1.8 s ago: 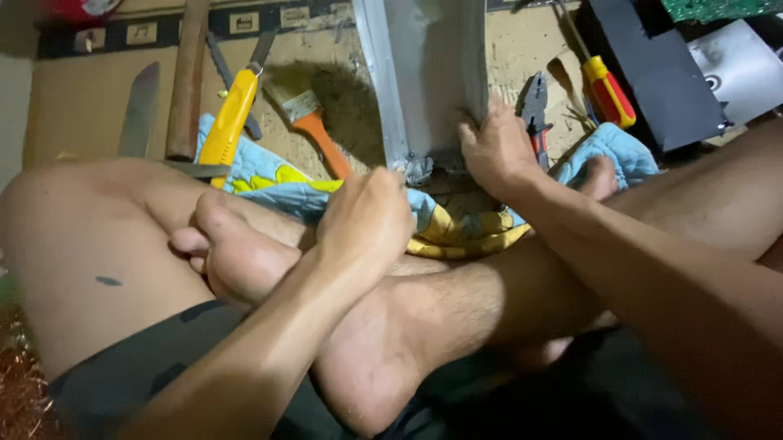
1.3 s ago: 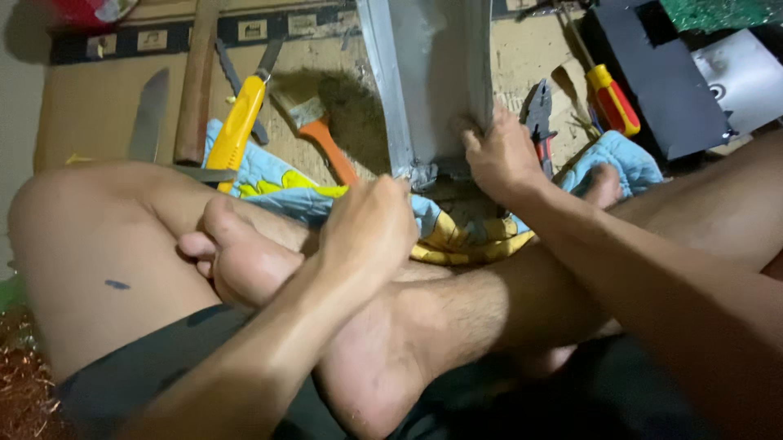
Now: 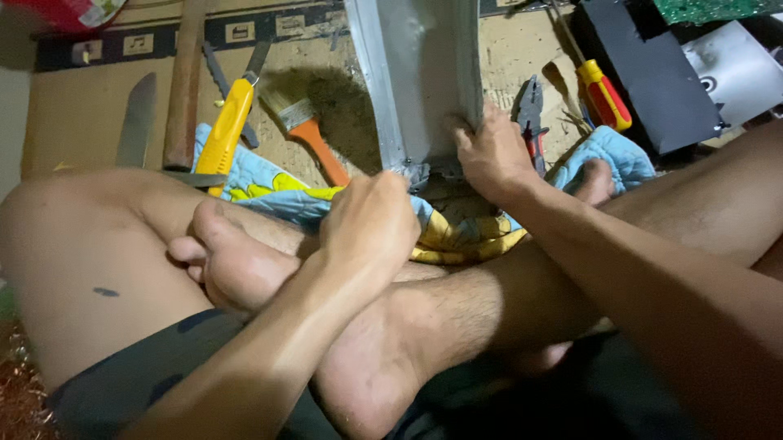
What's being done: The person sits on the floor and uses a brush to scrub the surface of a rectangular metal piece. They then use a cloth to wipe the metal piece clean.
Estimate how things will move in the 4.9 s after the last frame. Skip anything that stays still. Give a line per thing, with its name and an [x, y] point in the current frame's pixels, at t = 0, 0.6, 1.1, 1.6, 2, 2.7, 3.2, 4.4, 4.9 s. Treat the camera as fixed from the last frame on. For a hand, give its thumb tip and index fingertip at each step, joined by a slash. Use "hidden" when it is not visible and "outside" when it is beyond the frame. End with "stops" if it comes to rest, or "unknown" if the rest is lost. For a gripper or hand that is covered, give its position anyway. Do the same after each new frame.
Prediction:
left hand: [394, 210]/[401, 206] [388, 211]/[395, 205] [382, 198]/[385, 204] [379, 199]/[387, 205] [390, 197]/[399, 208] [407, 190]/[416, 199] [392, 191]/[394, 199] [395, 195]/[401, 181] [394, 180]/[396, 183]

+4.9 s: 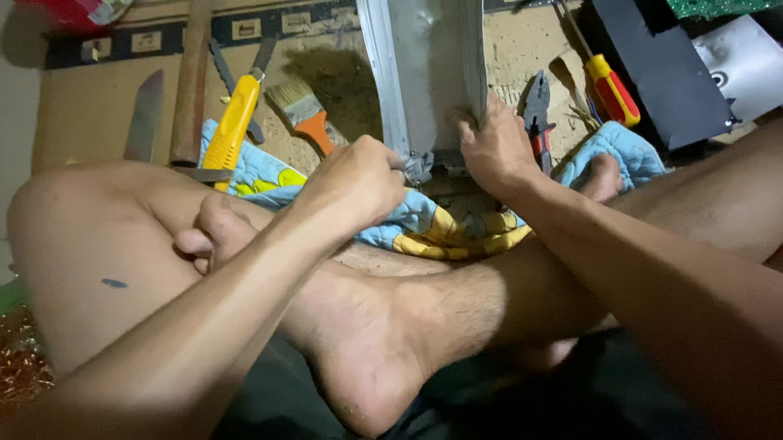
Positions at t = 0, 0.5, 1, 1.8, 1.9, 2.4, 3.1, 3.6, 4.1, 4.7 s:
small thin metal hand tool: [403, 166] [399, 168] [397, 185] [406, 183] [408, 181] [407, 185] [403, 177] [405, 183] [408, 191] [400, 175]
left hand: [400, 172]/[402, 175] [382, 194]/[401, 183] [382, 205]/[399, 196] [394, 195]/[408, 192] [393, 194]/[407, 189] [397, 193]/[411, 191] [397, 191]/[409, 187] [400, 199]/[415, 195] [400, 200]/[411, 196] [396, 192]/[408, 194]

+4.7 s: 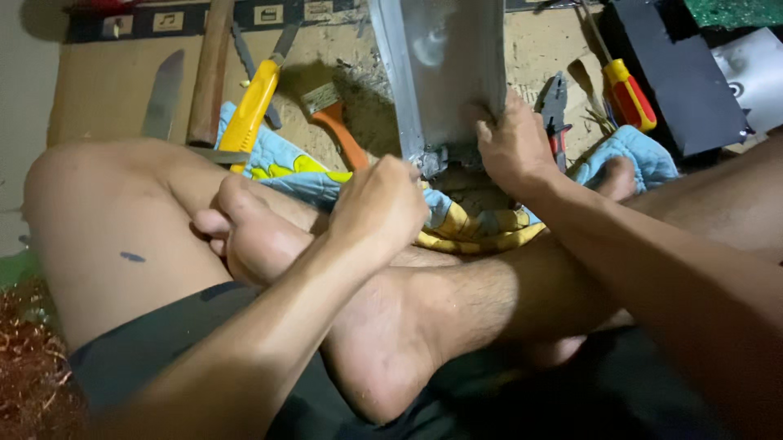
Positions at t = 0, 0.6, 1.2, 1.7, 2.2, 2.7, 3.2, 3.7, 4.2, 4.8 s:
left hand: [412, 185]/[422, 189] [410, 193]/[417, 188] [412, 199]/[419, 194] [409, 196]/[420, 192] [419, 209]/[425, 208] [407, 217]/[416, 205] [404, 211]/[410, 205] [403, 214]/[409, 200] [406, 204]/[417, 200] [414, 184]/[432, 188]

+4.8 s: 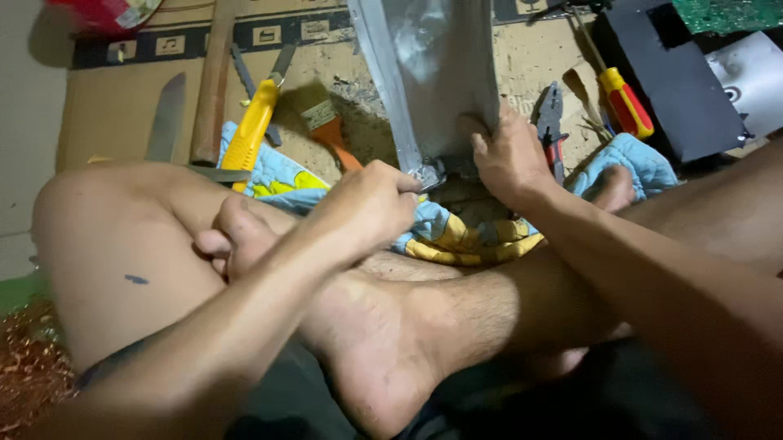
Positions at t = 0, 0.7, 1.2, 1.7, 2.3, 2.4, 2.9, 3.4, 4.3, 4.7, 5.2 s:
gray rectangular metal piece: [428, 77] [420, 81] [423, 81] [419, 77] [416, 72] [418, 72] [414, 72] [419, 75] [418, 75] [415, 67] [416, 78]
small thin metal hand tool: [425, 187] [417, 192] [420, 189] [418, 194] [420, 194] [430, 182] [427, 187] [429, 180] [436, 174] [433, 184] [411, 183]
left hand: [410, 195]/[428, 199] [405, 201]/[424, 207] [407, 205]/[423, 207] [409, 204]/[419, 210] [412, 201]/[425, 203] [418, 198]/[429, 202] [417, 203]/[422, 208] [415, 195]/[421, 192] [428, 197]/[433, 201] [421, 206]/[421, 205] [392, 214]/[398, 213]

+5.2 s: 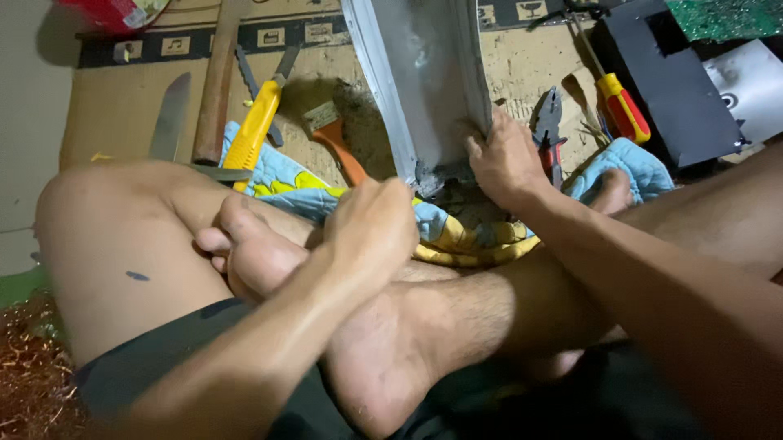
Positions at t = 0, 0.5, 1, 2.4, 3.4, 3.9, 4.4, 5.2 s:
gray rectangular metal piece: [420, 83] [418, 77] [421, 77] [456, 104] [502, 147] [509, 171] [505, 183] [503, 178]
small thin metal hand tool: [414, 187] [421, 165] hidden [403, 163] [392, 162] hidden hidden hidden
left hand: [394, 217]/[400, 217] [413, 201]/[421, 204] [426, 201]/[431, 201] [390, 179]/[398, 182] [384, 190]/[385, 197] [389, 173]/[390, 168] [392, 176]/[393, 184] [403, 161]/[398, 173]
right hand: [469, 136]/[479, 112] [469, 136]/[479, 114] [467, 135]/[478, 113] [395, 143]/[422, 178] [442, 116]/[469, 107] [436, 141]/[487, 134] [441, 137]/[479, 126] [446, 141]/[475, 125]

